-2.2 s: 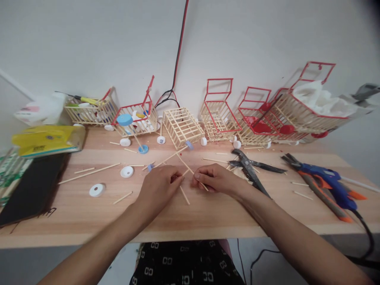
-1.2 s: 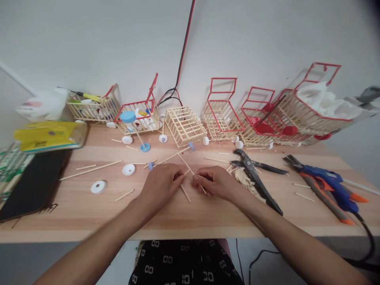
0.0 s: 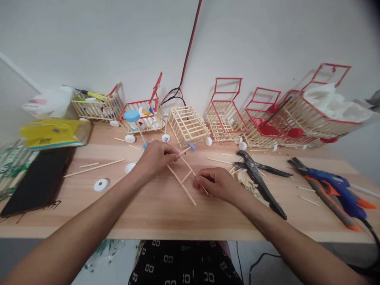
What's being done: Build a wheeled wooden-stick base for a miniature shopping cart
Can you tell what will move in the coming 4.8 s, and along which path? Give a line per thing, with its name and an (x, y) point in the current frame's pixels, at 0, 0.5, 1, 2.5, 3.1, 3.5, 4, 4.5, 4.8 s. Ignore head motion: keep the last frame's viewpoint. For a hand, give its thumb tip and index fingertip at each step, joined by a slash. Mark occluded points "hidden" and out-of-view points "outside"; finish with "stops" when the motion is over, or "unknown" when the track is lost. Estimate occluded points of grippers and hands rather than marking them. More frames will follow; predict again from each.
left hand: (178, 156)/(178, 159) (179, 157)/(178, 161) (180, 156)/(177, 163) (180, 157)/(170, 166) (190, 180)/(189, 182) (189, 179)/(190, 184) (189, 178)/(191, 184) (180, 161)/(181, 164) (175, 157)/(170, 166)

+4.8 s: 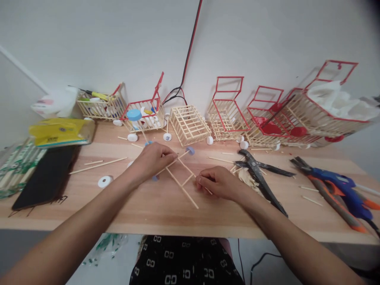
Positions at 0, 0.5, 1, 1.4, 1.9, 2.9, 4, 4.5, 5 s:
left hand: (176, 155)/(172, 164) (181, 161)/(175, 168) (181, 159)/(170, 167) (181, 160)/(177, 165) (192, 174)/(187, 178) (190, 177)/(191, 183) (179, 158)/(178, 161) stops
right hand: (198, 180)/(199, 192) (198, 182)/(200, 193) (199, 182)/(200, 193) (199, 182)/(199, 193) (198, 181)/(198, 193) (198, 182)/(198, 195) (199, 185)/(199, 196) (197, 185)/(200, 197) (200, 199)/(196, 186)

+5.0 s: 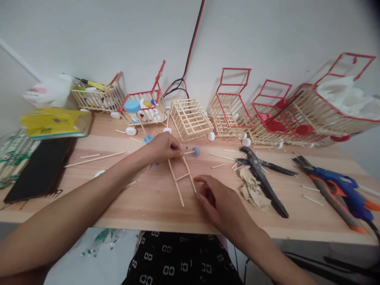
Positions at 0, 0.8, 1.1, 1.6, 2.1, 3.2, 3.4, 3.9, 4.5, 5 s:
right hand: (200, 196)/(195, 182) (183, 178)/(182, 180) (181, 179)/(184, 180) (180, 181)/(185, 183) (183, 180)/(182, 182) (191, 195)/(180, 186) (191, 195)/(181, 185) (180, 206)/(178, 185) (186, 197)/(179, 179) (197, 159)/(191, 151)

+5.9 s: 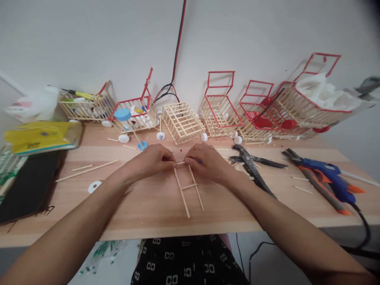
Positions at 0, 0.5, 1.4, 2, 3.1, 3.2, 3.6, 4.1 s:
wooden stick frame with blue wheels: (186, 177) (188, 177) (188, 170) stops
left hand: (176, 165)/(174, 170) (179, 165)/(177, 168) (179, 148)/(180, 154) (166, 137)/(159, 149) unknown
right hand: (187, 160)/(187, 163) (190, 161)/(190, 164) (202, 157)/(199, 158) (217, 136)/(214, 145) unknown

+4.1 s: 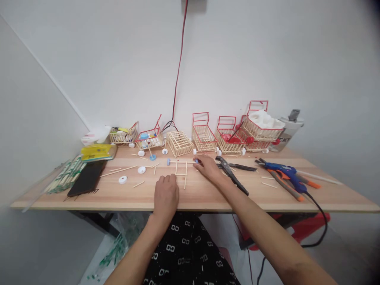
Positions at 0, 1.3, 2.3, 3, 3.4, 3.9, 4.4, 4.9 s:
left hand: (174, 184)/(177, 185) (173, 183)/(172, 178) (170, 162)/(172, 162) (174, 166)/(175, 167) (175, 166)/(175, 169) (175, 165)/(175, 168) (173, 161)/(176, 160) (186, 175)/(187, 176)
right hand: (195, 165)/(193, 162) (189, 184)/(186, 185) (195, 162)/(191, 159) (195, 166)/(195, 170) (191, 169)/(193, 175) (191, 169)/(192, 174) (199, 172)/(196, 173) (187, 192)/(193, 185)

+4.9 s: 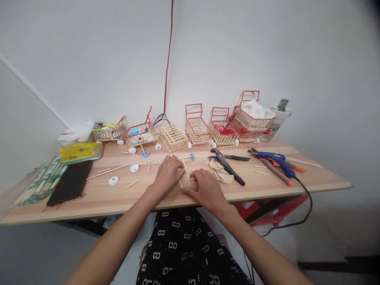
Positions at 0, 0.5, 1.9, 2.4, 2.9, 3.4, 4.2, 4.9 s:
left hand: (182, 170)/(184, 171) (182, 172)/(183, 174) (178, 171)/(180, 170) (178, 171)/(180, 174) (177, 171)/(179, 173) (178, 171)/(180, 174) (161, 159)/(163, 157) (169, 163)/(167, 157)
right hand: (184, 188)/(191, 180) (188, 185)/(190, 184) (181, 192)/(180, 178) (185, 186)/(189, 183) (187, 181)/(191, 184) (189, 180)/(192, 185) (198, 172)/(201, 180) (200, 158)/(199, 163)

